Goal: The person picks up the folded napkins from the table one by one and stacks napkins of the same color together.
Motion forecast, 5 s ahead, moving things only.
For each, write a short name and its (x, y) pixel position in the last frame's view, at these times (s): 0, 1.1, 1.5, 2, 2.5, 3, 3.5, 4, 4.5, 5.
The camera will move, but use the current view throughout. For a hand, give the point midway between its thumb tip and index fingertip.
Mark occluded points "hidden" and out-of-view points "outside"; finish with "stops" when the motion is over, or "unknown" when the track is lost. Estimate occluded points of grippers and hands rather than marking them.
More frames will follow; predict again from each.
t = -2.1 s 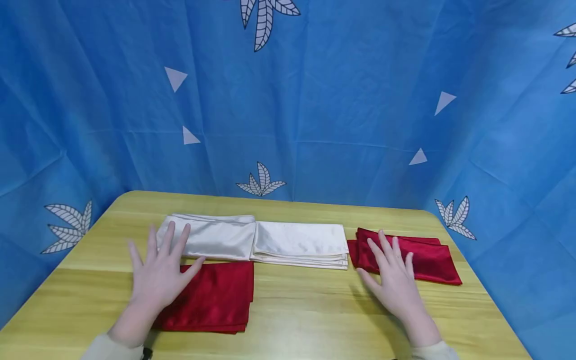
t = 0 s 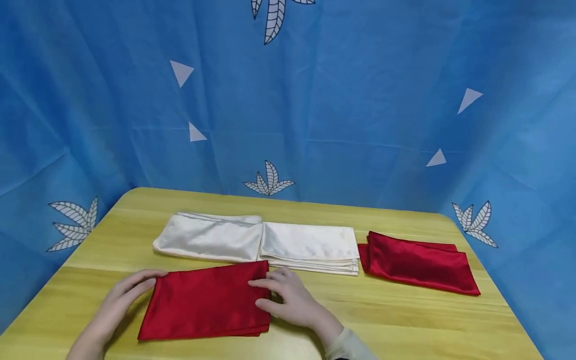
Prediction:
folded red satin napkin: (209, 301) (214, 297) (232, 288) (309, 268) (378, 256) (420, 254) (414, 260) stops
left hand: (164, 271) (186, 280) (205, 272) (272, 258) (338, 247) (376, 242) (372, 243) (368, 244) (355, 250) (319, 253)
right hand: (255, 290) (261, 282) (281, 267) (348, 246) (417, 236) (472, 240) (465, 241) (461, 241) (409, 234) (366, 235)

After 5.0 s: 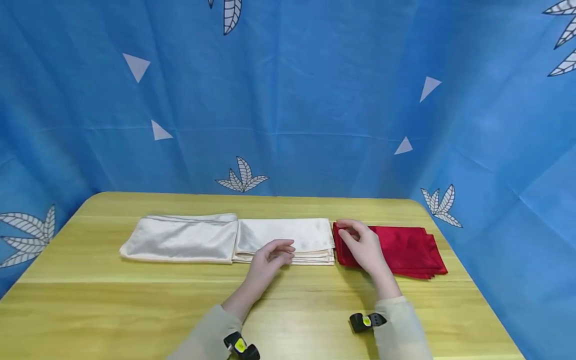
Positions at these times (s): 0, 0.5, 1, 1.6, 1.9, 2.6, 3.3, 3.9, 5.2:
left hand: (294, 247) (247, 242) (178, 243) (127, 241) (134, 243) (133, 248) (138, 247) stops
right hand: (340, 226) (287, 237) (242, 237) (234, 237) (226, 240) (222, 257) (215, 251) (217, 253) (215, 247)

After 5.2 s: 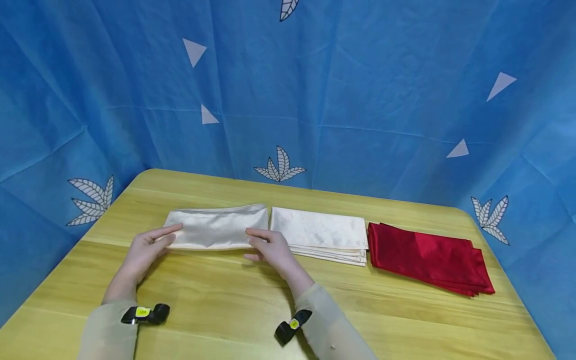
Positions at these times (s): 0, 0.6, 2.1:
folded white satin napkin: (217, 228) (225, 219) (313, 226)
left hand: (182, 229) (187, 219) (279, 227)
right hand: (250, 233) (262, 226) (355, 232)

